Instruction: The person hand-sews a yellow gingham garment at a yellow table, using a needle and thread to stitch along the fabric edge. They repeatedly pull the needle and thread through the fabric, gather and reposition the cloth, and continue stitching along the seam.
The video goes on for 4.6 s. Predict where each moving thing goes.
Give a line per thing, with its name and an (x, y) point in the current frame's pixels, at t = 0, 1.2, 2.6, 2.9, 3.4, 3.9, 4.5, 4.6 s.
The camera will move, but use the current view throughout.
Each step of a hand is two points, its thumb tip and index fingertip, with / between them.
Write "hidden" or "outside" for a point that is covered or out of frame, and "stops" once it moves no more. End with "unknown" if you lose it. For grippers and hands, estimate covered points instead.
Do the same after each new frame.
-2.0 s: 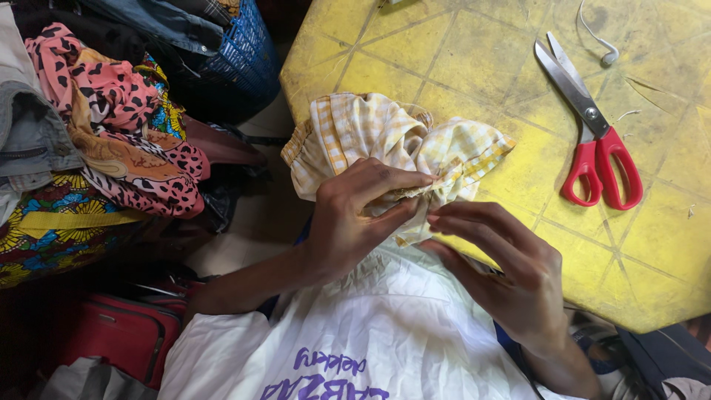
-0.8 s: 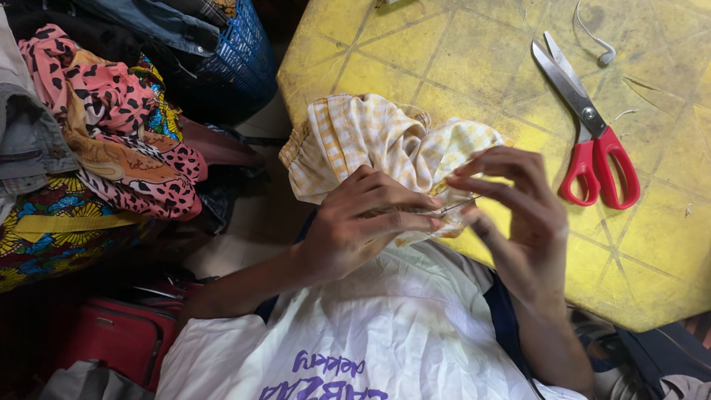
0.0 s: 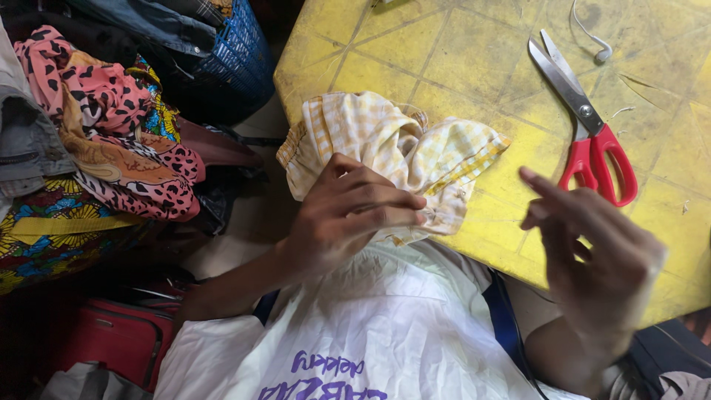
sewing needle with thread: (524, 231) (422, 221) (434, 196) (434, 194) (430, 191) (432, 193) (422, 204) (428, 207)
left hand: (404, 224)/(415, 216) (400, 227)/(409, 226) (420, 214)/(422, 200) (417, 212)/(420, 197) (413, 207)/(415, 191) (420, 211)/(426, 197) (425, 189)/(393, 172) (424, 189)/(395, 174)
right hand: (544, 211)/(534, 185) (427, 248)/(435, 204) (464, 224)/(443, 216) (462, 226)/(448, 195) (446, 231)/(442, 224) (451, 226)/(450, 219) (426, 215)/(425, 203) (428, 225)/(436, 212)

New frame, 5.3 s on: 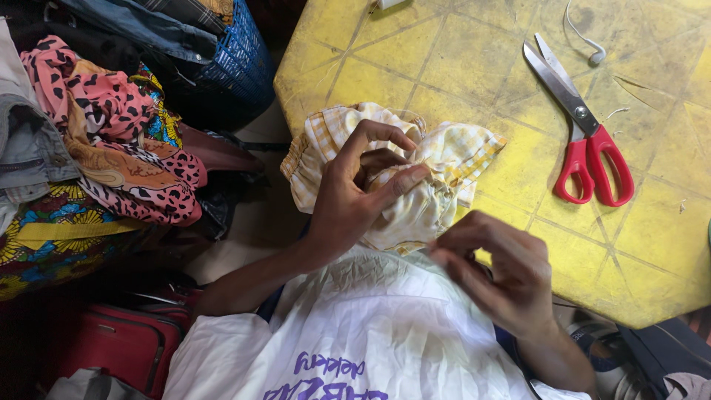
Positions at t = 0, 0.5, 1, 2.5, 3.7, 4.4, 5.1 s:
sewing needle with thread: (428, 247) (427, 201) (449, 198) (427, 201) (442, 224) (452, 190) (569, 191)
left hand: (420, 178)/(405, 149) (414, 184)/(402, 158) (408, 177)/(395, 155) (416, 202)/(397, 167) (411, 246)/(422, 230) (414, 239)/(413, 223) (413, 248)/(426, 240)
right hand: (436, 254)/(438, 244) (441, 221)/(431, 208) (450, 212)/(460, 204) (436, 219)/(433, 204) (447, 230)/(446, 202) (479, 205)/(474, 188) (561, 183)/(590, 182)

